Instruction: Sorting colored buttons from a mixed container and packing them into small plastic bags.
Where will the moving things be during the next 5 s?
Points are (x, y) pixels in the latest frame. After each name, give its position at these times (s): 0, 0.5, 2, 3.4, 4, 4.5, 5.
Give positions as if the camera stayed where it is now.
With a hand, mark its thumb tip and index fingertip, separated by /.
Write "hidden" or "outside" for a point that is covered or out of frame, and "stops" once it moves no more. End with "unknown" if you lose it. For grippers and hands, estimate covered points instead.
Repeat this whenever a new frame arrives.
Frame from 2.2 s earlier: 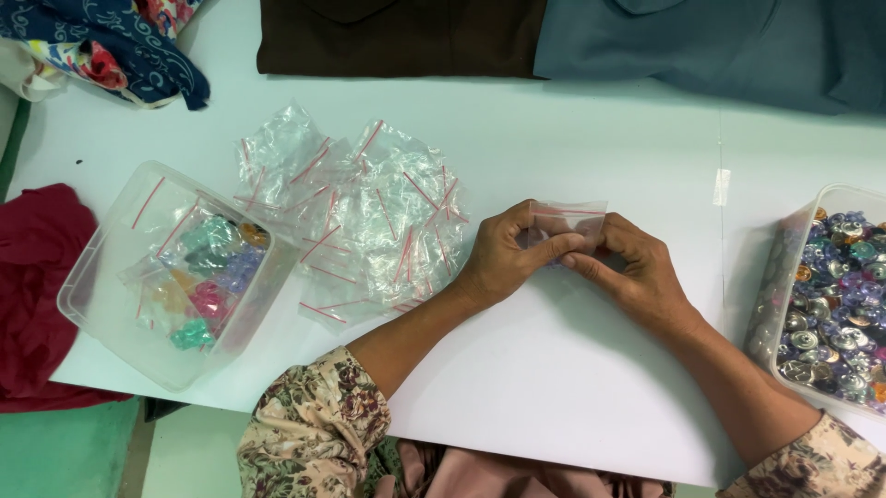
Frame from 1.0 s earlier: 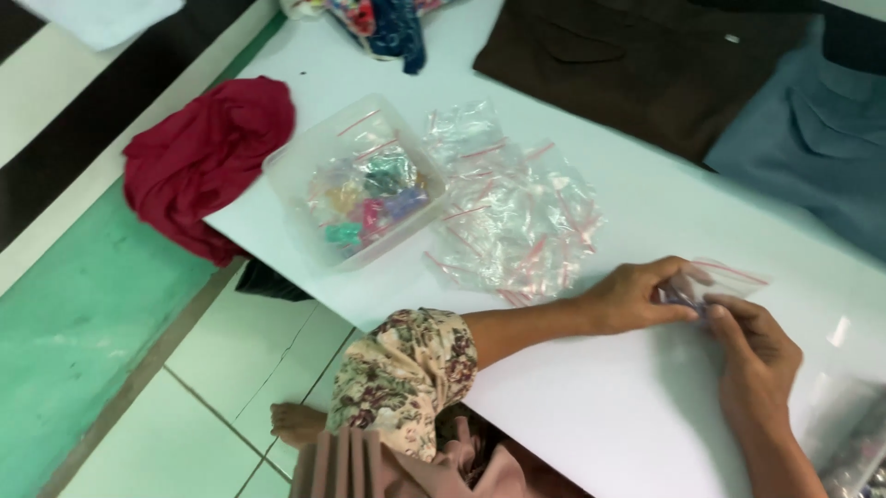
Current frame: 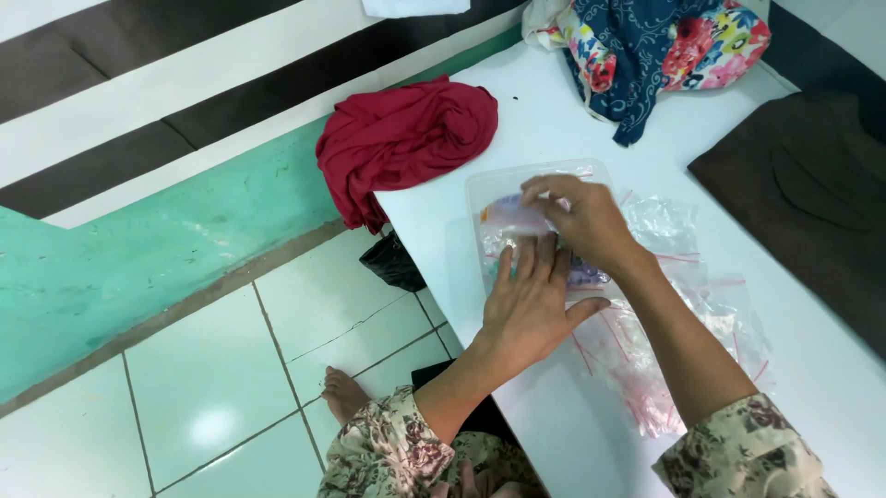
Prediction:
small zip bag of purple buttons: (515, 217) (534, 220) stops
left hand: (605, 300)/(564, 249) (628, 322)/(628, 285) outside outside outside outside outside
right hand: (539, 206)/(523, 198) (739, 279)/(716, 280) outside outside outside outside outside

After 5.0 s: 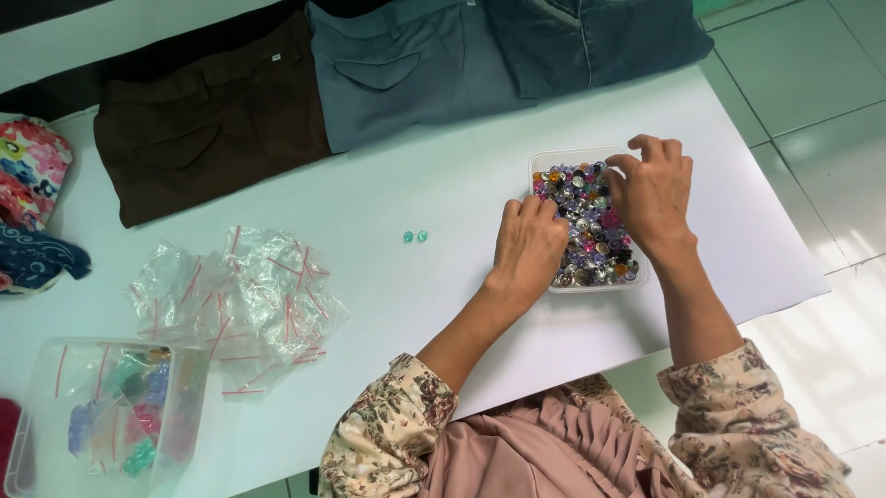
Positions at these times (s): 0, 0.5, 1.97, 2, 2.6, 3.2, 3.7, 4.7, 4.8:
teal button: hidden hidden hidden hidden hidden hidden (596, 193) (432, 285) (435, 286)
left hand: (553, 233)/(556, 235) (553, 236)/(555, 232) (439, 251)/(442, 237) (449, 246)/(452, 234) (576, 186)/(579, 189) (566, 190)/(571, 189) (569, 210)/(573, 201) (421, 297)/(413, 284) (420, 295)/(415, 282)
right hand: (615, 171)/(614, 166) (598, 217)/(601, 215) (465, 264)/(459, 255) (474, 263)/(469, 255) (605, 214)/(605, 211) (595, 212)/(594, 206) (600, 199)/(606, 192) (439, 288)/(435, 278) (444, 289)/(439, 278)

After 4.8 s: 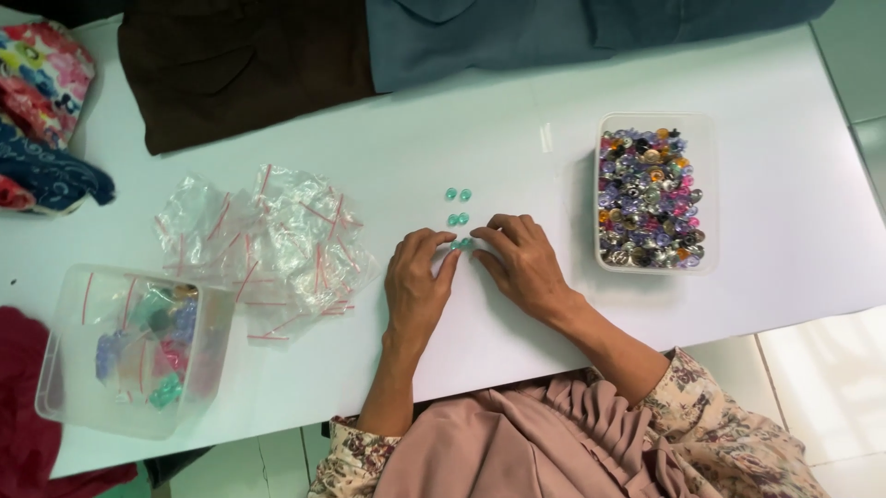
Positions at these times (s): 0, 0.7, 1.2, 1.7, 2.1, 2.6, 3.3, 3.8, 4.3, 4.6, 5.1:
teal button: hidden hidden hidden hidden hidden (689, 206) (694, 222) (686, 233) (526, 258) (473, 267) (466, 263)
left hand: (456, 251)/(451, 237) (663, 268)/(647, 261) (618, 203)/(638, 208) (627, 232)/(624, 238) (629, 196)/(636, 194) (637, 221)/(642, 238) (651, 216)/(652, 224) (654, 233)/(649, 226) (474, 283)/(468, 280) (462, 278)/(455, 274) (471, 272)/(464, 260)
right hand: (480, 248)/(477, 235) (698, 267)/(659, 258) (682, 218)/(651, 202) (655, 246)/(661, 251) (655, 212)/(664, 195) (696, 206)/(698, 192) (704, 223)/(703, 213) (694, 235)/(693, 223) (529, 262)/(526, 248) (482, 267)/(477, 260) (493, 269)/(487, 255)

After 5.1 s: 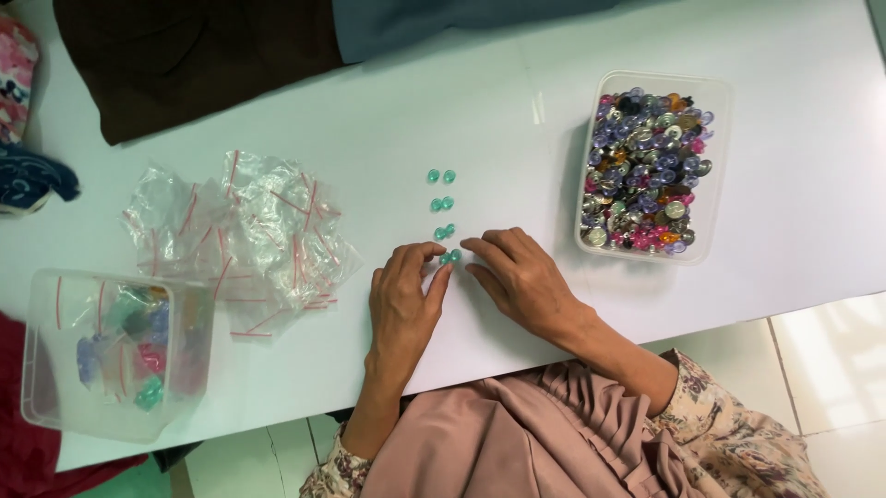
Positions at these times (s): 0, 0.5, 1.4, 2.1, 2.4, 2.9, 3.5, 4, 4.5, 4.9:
left hand: (450, 266)/(441, 254) (588, 254)/(592, 241) (560, 205)/(570, 225) (554, 208)/(563, 225) (554, 207)/(561, 225) (565, 211)/(574, 224) (598, 234)/(579, 225) stops
right hand: (473, 262)/(466, 248) (697, 234)/(660, 226) (663, 197)/(633, 178) (667, 195)/(626, 187) (621, 214)/(597, 215) (675, 180)/(637, 179) (633, 225)/(630, 225) (667, 209)/(664, 201) (677, 234)/(653, 225) (652, 208)/(654, 223)

